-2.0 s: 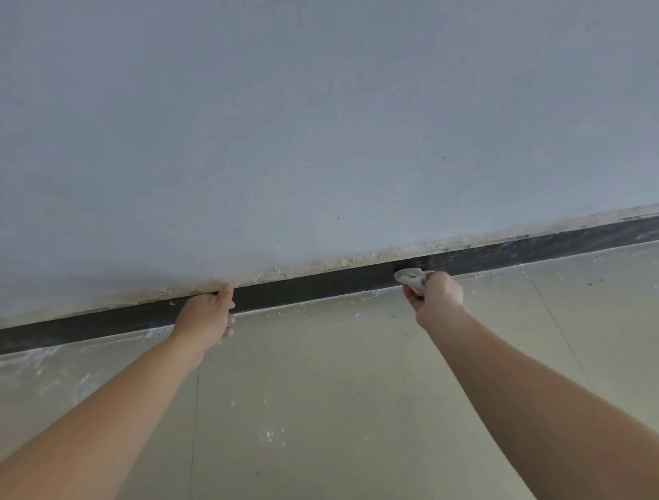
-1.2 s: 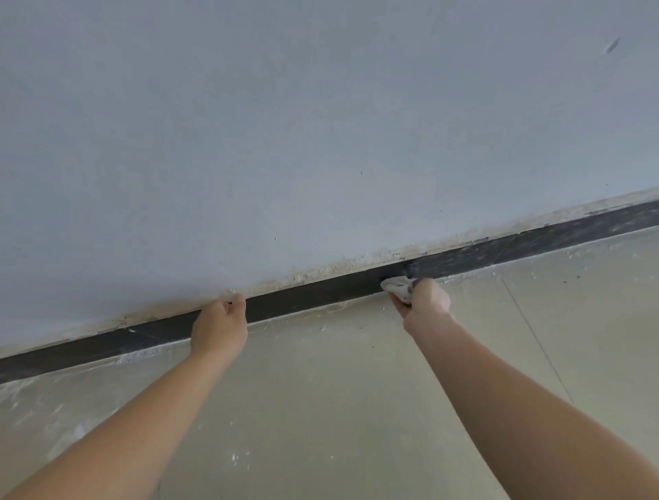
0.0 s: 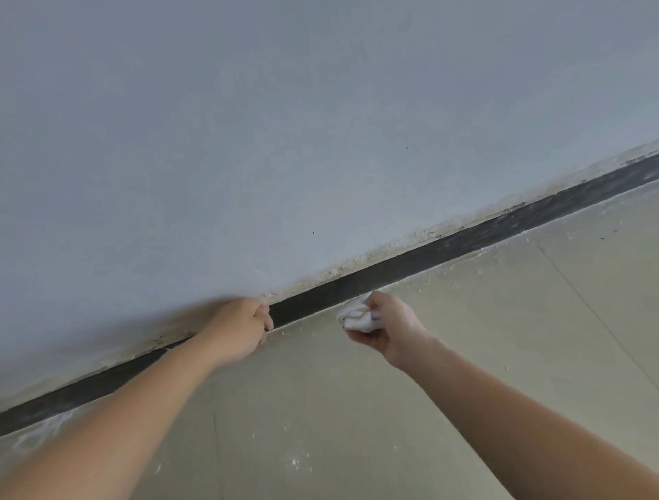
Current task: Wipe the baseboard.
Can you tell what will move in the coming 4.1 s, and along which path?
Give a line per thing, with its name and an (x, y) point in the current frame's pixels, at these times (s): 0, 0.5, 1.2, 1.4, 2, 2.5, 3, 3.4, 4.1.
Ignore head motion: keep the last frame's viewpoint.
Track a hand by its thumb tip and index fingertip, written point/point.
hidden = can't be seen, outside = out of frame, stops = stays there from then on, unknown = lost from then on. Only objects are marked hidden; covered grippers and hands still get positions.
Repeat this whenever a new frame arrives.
crumpled white cloth: (359, 318) (327, 303) (428, 263) (496, 254) (465, 250) (454, 268) (558, 229) (433, 253) (409, 297)
left hand: (259, 306)/(268, 327) (253, 308)/(253, 329) (353, 264)/(366, 270) (449, 193)/(465, 182) (447, 177)/(505, 135) (448, 177)/(503, 140) (451, 177)/(507, 140) (453, 178)/(510, 139) (519, 150)/(583, 112)
right hand: (364, 308)/(357, 308) (336, 298)/(337, 292) (428, 254)/(424, 249) (500, 242)/(498, 238) (472, 242)/(468, 237) (449, 269)/(441, 263) (566, 229)/(553, 225) (440, 247)/(432, 240) (414, 292)/(410, 292)

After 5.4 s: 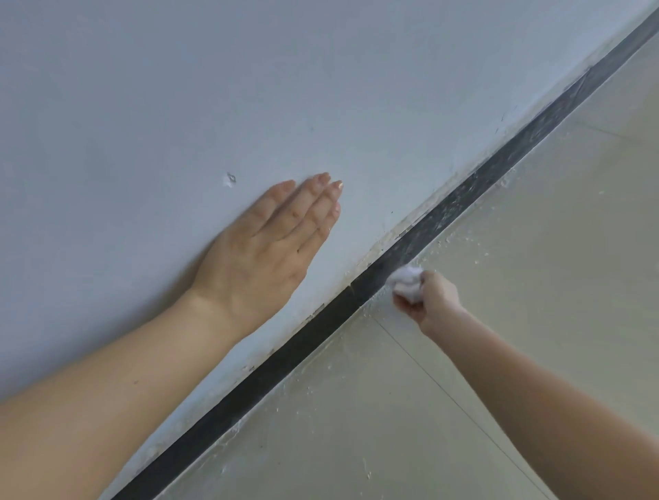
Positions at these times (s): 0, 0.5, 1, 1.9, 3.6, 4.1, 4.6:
crumpled white cloth: (407, 282) (416, 256) (379, 284) (415, 245) (460, 222) (405, 261) (487, 194)
left hand: (307, 239)/(338, 188) (332, 235)/(360, 187) (331, 231)/(360, 183) (335, 232)/(357, 185) (376, 213)/(422, 156) (456, 146)/(480, 105) (452, 138)/(480, 97)
right hand: (404, 281)/(401, 279) (420, 250)/(420, 245) (375, 281)/(378, 279) (413, 241)/(406, 237) (464, 212)/(467, 211) (407, 254)/(402, 252) (493, 188)/(479, 190)

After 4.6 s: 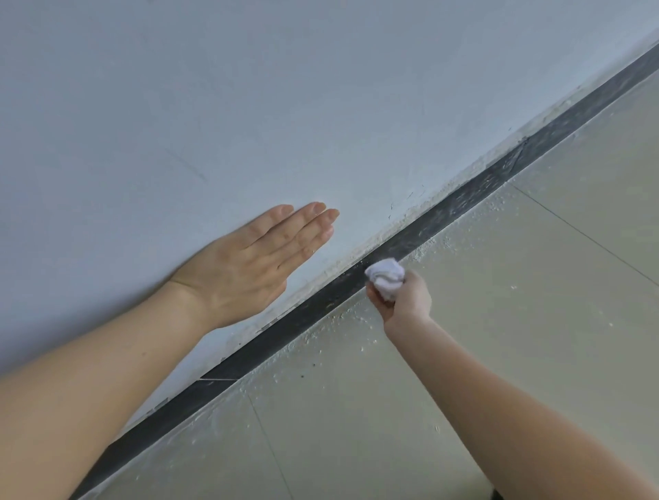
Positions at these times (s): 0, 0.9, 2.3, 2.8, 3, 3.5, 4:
crumpled white cloth: (385, 277) (396, 272) hidden (380, 283) (375, 266) (395, 297) (320, 311)
left hand: (291, 257)/(327, 211) (293, 257)/(326, 210) (293, 255)/(326, 207) (331, 253)/(366, 206) (364, 215)/(402, 161) (355, 212)/(393, 158) (350, 226)/(389, 178)
right hand: (391, 273)/(380, 270) (405, 269)/(404, 267) unknown

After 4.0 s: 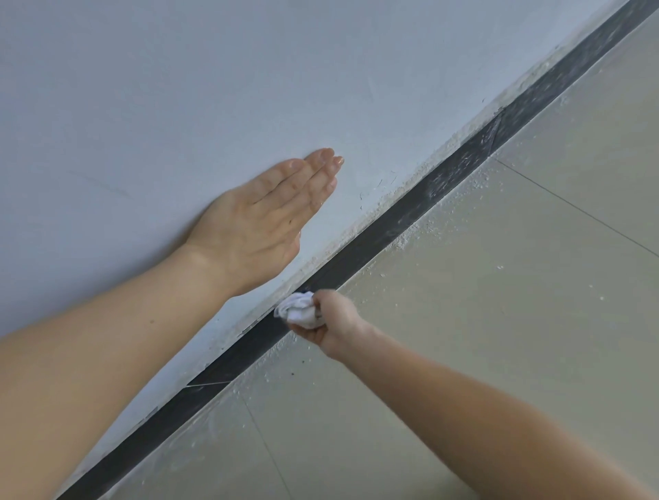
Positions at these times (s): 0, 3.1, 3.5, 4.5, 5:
crumpled white cloth: (299, 310) hidden (479, 156) (492, 152) (486, 148)
left hand: (309, 225)/(343, 171) (375, 162)/(406, 101) (385, 159)/(410, 110) (505, 57)/outside (503, 56)/outside

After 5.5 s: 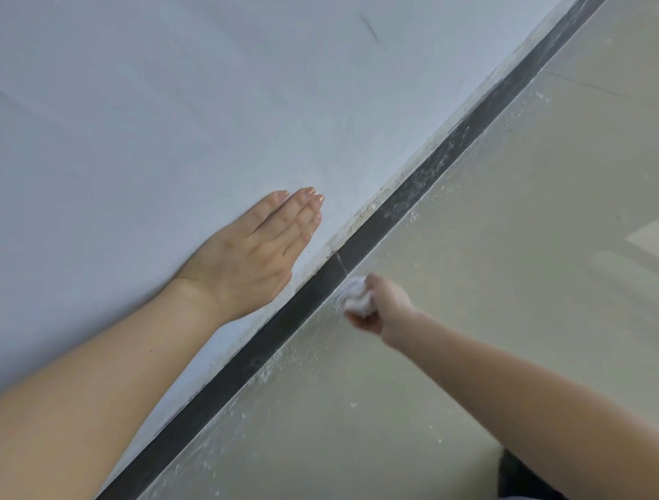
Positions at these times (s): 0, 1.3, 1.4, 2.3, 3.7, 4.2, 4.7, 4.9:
crumpled white cloth: (356, 296) (333, 267) (359, 240) (436, 185) hidden (428, 175) (485, 144) (445, 213)
left hand: (295, 245)/(316, 194) (269, 259)/(291, 205) (271, 260)/(295, 204) (369, 174)/(390, 123) (364, 181)/(381, 133) unknown
right hand: (361, 288)/(357, 286) (332, 272)/(328, 266) (349, 245)/(349, 240) (441, 181)/(436, 173) unknown

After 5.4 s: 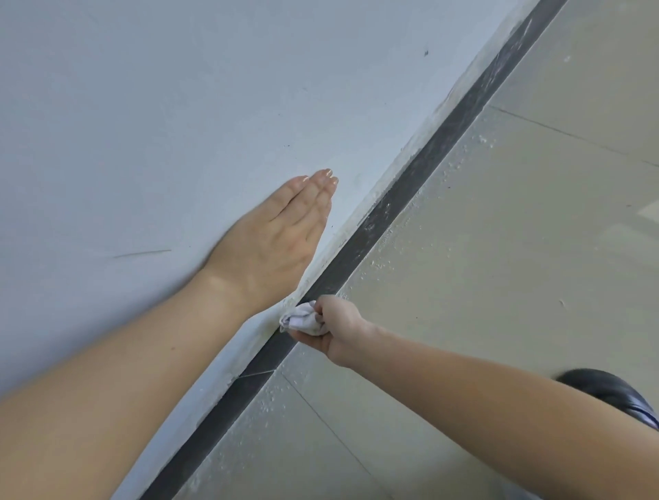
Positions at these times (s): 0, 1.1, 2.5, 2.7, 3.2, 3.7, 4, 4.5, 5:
crumpled white cloth: (304, 319) (366, 249) (377, 228) (427, 159) (380, 259) (451, 159) (366, 235) (472, 145) (447, 145)
left hand: (309, 230)/(326, 177) (335, 209)/(348, 155) (358, 162)/(381, 98) (358, 160)/(378, 99) (359, 161)/(378, 101) (360, 161)/(377, 99) (358, 161)/(378, 99) (363, 162)/(380, 101) (410, 113)/(428, 58)
right hand: (303, 314)/(291, 312) (372, 242)/(361, 242) (381, 226)/(375, 226) (428, 154)/(427, 150) (389, 261)/(372, 258) (465, 149)/(453, 149) (376, 233)/(360, 235) (484, 145)/(472, 142) (456, 134)/(453, 128)

